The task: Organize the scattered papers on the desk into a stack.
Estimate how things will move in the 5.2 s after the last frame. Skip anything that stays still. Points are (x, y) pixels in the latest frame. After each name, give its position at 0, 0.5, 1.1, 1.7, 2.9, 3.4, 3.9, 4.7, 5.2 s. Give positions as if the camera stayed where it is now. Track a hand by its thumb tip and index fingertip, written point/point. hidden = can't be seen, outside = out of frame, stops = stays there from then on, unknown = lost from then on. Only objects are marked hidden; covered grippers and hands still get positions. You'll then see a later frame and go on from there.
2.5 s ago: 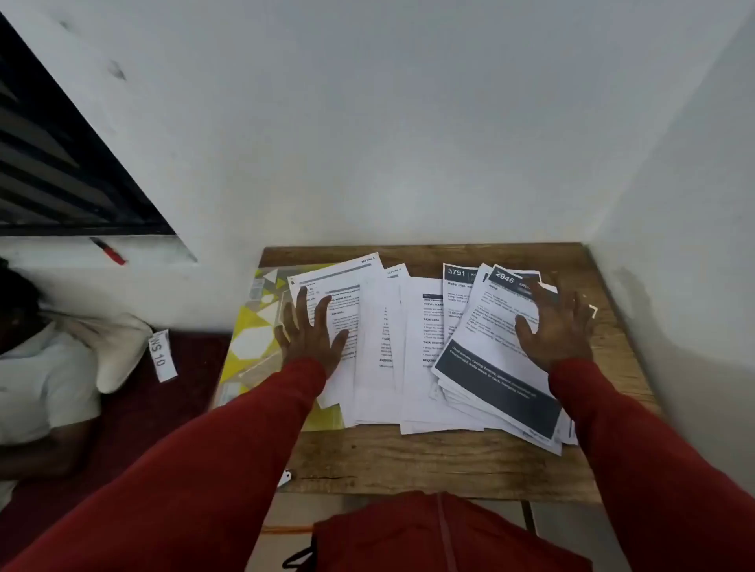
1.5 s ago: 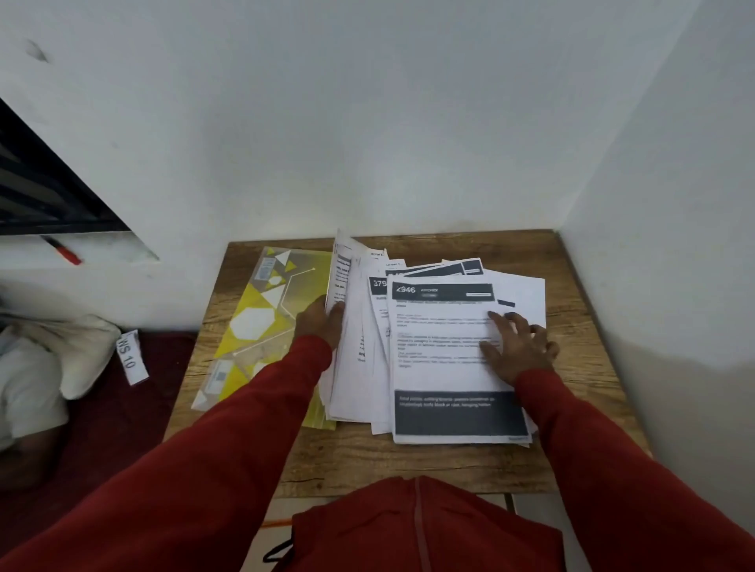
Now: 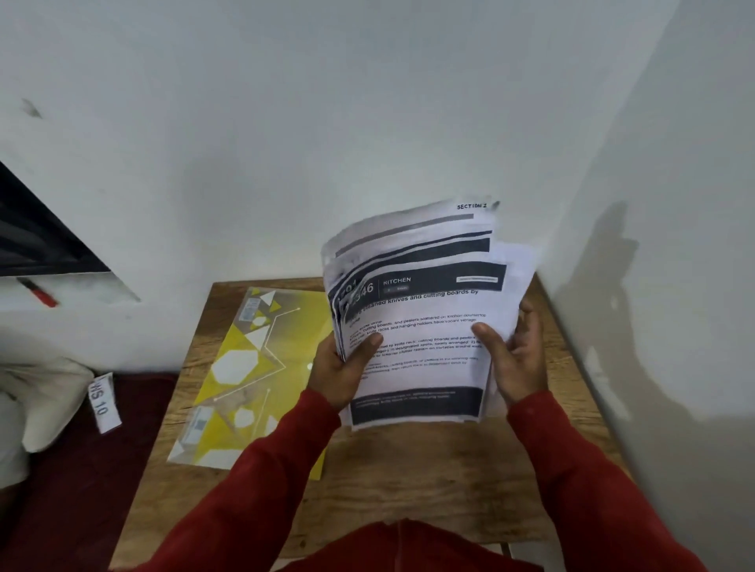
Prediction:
stack of printed papers: (419, 318) (421, 329) (418, 348) (421, 349) (421, 348) (424, 343) (421, 348) (402, 328) (416, 318)
2946 kitchen sheet with wide dark bands: (421, 340) (420, 343) (418, 353) (421, 353) (421, 350) (424, 346) (421, 349) (402, 328) (416, 318)
left hand: (378, 342)/(376, 327) (373, 344)/(367, 329) (373, 344)/(370, 329) (393, 347)/(377, 323) (391, 330)/(387, 309) (389, 321)/(386, 306) (382, 325)/(382, 321) (278, 298)/(328, 304) (346, 335)/(342, 320)
right hand: (474, 333)/(500, 304) (474, 342)/(485, 318) (453, 344)/(486, 307) (460, 349)/(493, 307) (494, 284)/(513, 258) (474, 310)/(488, 283) (470, 332)/(479, 312) (471, 355)/(474, 341) (484, 346)/(496, 322)

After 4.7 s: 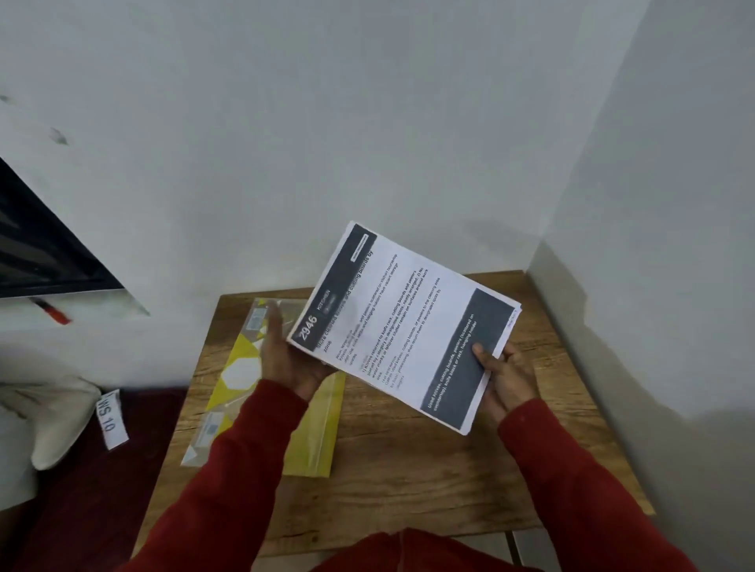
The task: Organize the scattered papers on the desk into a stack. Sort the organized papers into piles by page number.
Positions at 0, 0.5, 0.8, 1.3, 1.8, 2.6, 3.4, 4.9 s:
stack of printed papers: (403, 327) (416, 317) (422, 347) (412, 348) (427, 375) (423, 334) (394, 382) (370, 341)
2946 kitchen sheet with wide dark bands: (403, 327) (416, 318) (422, 347) (411, 348) (426, 376) (423, 334) (392, 382) (370, 343)
left hand: (289, 301)/(334, 307) (351, 336)/(347, 322) (356, 365)/(349, 349) (359, 309)/(360, 290) (393, 303)/(394, 274) (381, 337)/(380, 323) (290, 420)/(286, 391) (323, 348)/(327, 333)
right hand: (470, 351)/(472, 338) (481, 342)/(491, 319) (483, 363)/(497, 342) (490, 329)/(544, 292) (461, 323)/(452, 308) (468, 335)/(469, 317) (429, 370)/(433, 349) (435, 320)/(424, 309)

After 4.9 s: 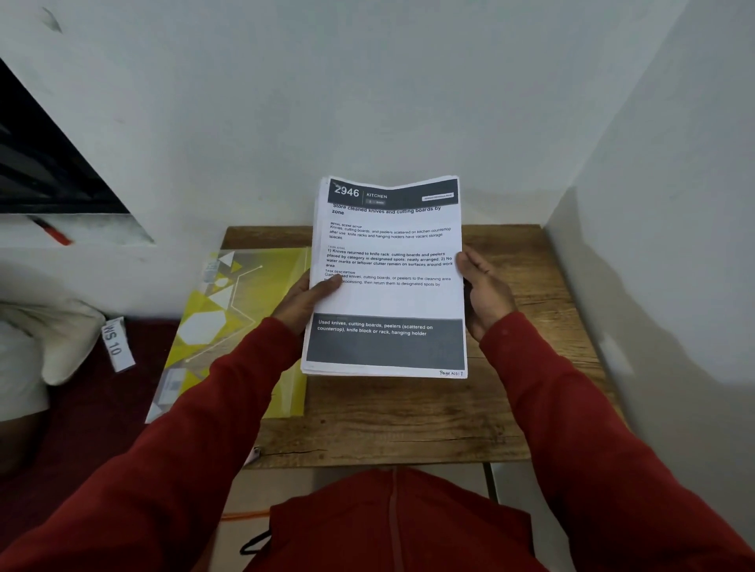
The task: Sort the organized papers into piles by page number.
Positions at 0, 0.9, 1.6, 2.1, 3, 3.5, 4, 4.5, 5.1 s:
stack of printed papers: (387, 277) (394, 285) (373, 288) (340, 296) (376, 289) (382, 301) (347, 305) (344, 319) (257, 316)
2946 kitchen sheet with wide dark bands: (389, 277) (406, 281) (421, 274) (480, 326) (494, 333) (494, 333) (488, 323) (497, 321) (497, 321)
2946 kitchen sheet with white margins: hidden hidden (345, 275) (348, 296) (384, 291) (391, 303) (351, 306) (362, 295) (398, 304)
3414 living room sheet: hidden hidden hidden hidden hidden hidden hidden (286, 316) (257, 316)
left hand: (340, 280)/(344, 266) (343, 281)/(348, 274) (337, 284)/(340, 277) (296, 299)/(299, 292) (328, 291)/(334, 282) (339, 303)/(340, 287) (304, 312)/(304, 297) (304, 317)/(305, 304) (209, 329)/(210, 319)
right hand: (455, 261)/(444, 249) (448, 272)/(445, 261) (471, 265)/(465, 265) (517, 310)/(521, 307) (443, 282)/(446, 269) (444, 290)/(449, 278) (486, 342)/(500, 323) (407, 309)/(411, 309) (441, 306)/(446, 308)

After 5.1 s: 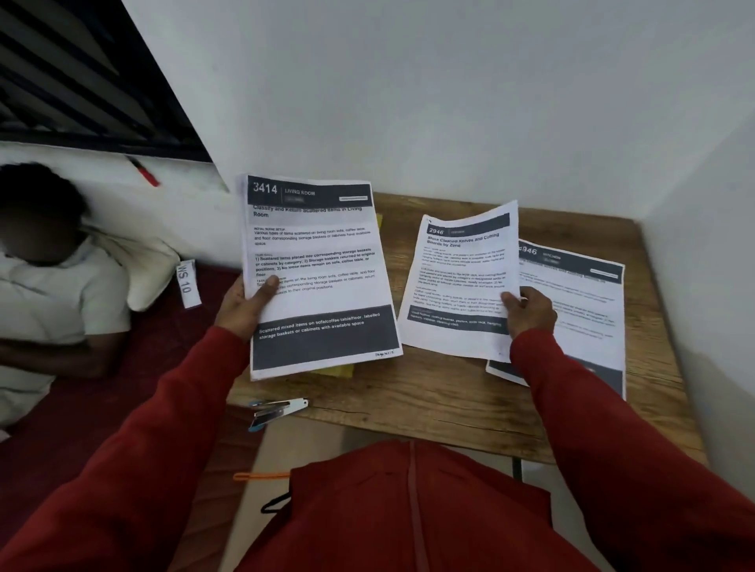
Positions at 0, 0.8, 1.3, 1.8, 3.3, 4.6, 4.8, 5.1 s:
stack of printed papers: (321, 275) (381, 253) (405, 247) (386, 256) (336, 282) (371, 283) (340, 282) (274, 286)
2946 kitchen sheet with wide dark bands: (566, 318) (566, 318) (566, 318) (576, 316) (467, 292) (572, 328) stops
2946 kitchen sheet with white margins: (462, 283) (505, 321) stops
3414 living room sheet: (321, 275) (387, 251) (421, 240) (396, 254) (340, 279) (426, 271) (430, 275) (428, 300)
2747 clean door panel sheet: hidden hidden hidden hidden hidden (338, 274) (338, 282) (276, 285)
left hand: (276, 280)/(278, 271) (337, 257)/(339, 243) (360, 248)/(363, 234) (342, 256)/(341, 244) (292, 283)/(293, 271) (342, 282)/(346, 272) (303, 287)/(305, 277) (231, 288)/(231, 278)
right hand: (507, 293)/(511, 296) (452, 263)/(455, 256) (483, 260)/(487, 249) (566, 335)/(618, 326) (491, 304)/(517, 288) (467, 279)/(470, 276) (474, 275)/(476, 274) (467, 294)/(473, 289)

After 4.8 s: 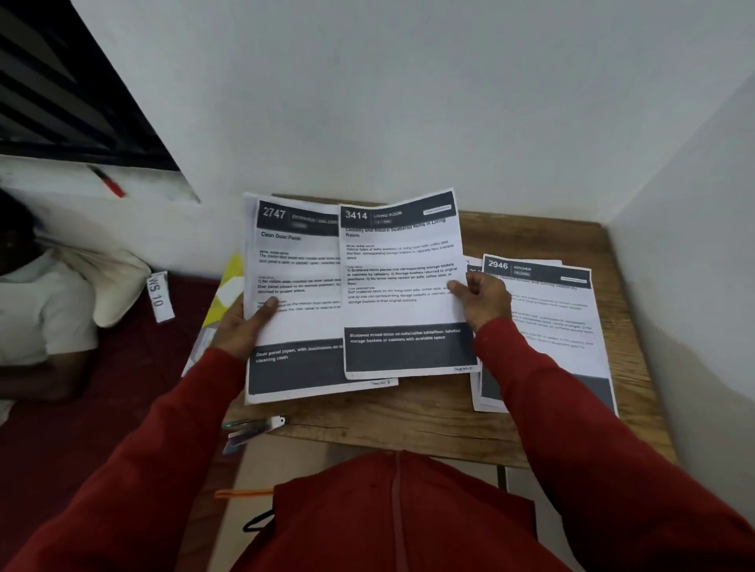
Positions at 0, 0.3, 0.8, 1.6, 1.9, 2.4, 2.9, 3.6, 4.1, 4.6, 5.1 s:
stack of printed papers: (315, 295) (246, 300) (324, 254) (385, 259) (384, 261) (373, 267) (366, 267) (283, 287) (290, 285) (331, 276) (374, 280)
2946 kitchen sheet with wide dark bands: (546, 331) (546, 331) (540, 331) (543, 337) (544, 334) (528, 332) (559, 313) (419, 307) (405, 310) (499, 322) (525, 326)
2946 kitchen sheet with white margins: (480, 342) (480, 342) (480, 342) (480, 342) (480, 342) (470, 328) (511, 309) (363, 312) (400, 315) (441, 318) (464, 299)
3414 living room sheet: (405, 287) (404, 311) (411, 370) (411, 370) (411, 370) (411, 370) (411, 370) (411, 370) (421, 358) (431, 346) hidden
2747 clean door panel sheet: (313, 295) (249, 300) (325, 254) (387, 259) (387, 261) (375, 267) (369, 268) (285, 287) (291, 285) (332, 277) (377, 280)
left hand: (276, 301)/(279, 291) (200, 305)/(200, 294) (274, 264)/(279, 251) (337, 257)/(340, 244) (336, 260)/(341, 248) (326, 269)/(329, 256) (319, 270)/(324, 257) (235, 296)/(237, 281) (242, 295)/(246, 281) (284, 285)/(289, 270) (331, 280)/(332, 269)
right hand: (450, 283)/(452, 283) (444, 303)/(450, 297) (547, 321)/(583, 311) (564, 342)/(604, 344) (583, 345)/(599, 340) (552, 349)/(594, 330) (603, 324)/(615, 316) (450, 313)/(463, 296) (435, 315)/(452, 296) (527, 334)/(548, 316) (519, 302)/(531, 289)

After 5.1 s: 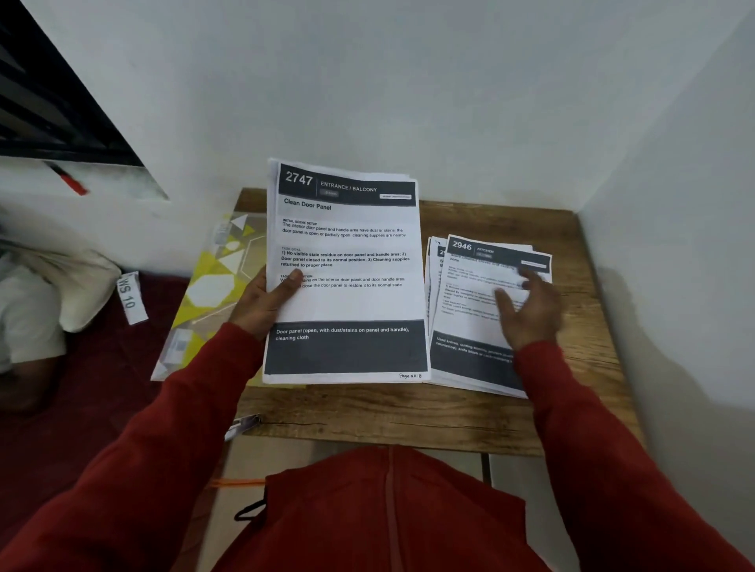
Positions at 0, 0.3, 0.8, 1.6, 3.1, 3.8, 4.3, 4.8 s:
stack of printed papers: (346, 274) (356, 269) (356, 273) (350, 272) (201, 287) (292, 262) (290, 265) (287, 270)
2946 kitchen sheet with wide dark bands: (490, 314) (490, 314) (490, 314) (490, 314) (490, 314) (489, 315) (510, 293) (534, 270)
2747 clean door panel sheet: (347, 274) (358, 268) (358, 267) (361, 258) (361, 302) (387, 305) stops
left hand: (300, 275)/(302, 263) (308, 270)/(312, 258) (306, 272)/(309, 261) (297, 270)/(303, 260) (148, 297)/(155, 292) (240, 266)/(243, 255) (239, 271)/(240, 261) (236, 275)/(238, 267)
right hand: (490, 291)/(503, 277) (425, 275)/(426, 262) (421, 277)/(426, 262) (425, 269)/(424, 263) (426, 287)/(430, 283) (495, 323)/(550, 309) unknown

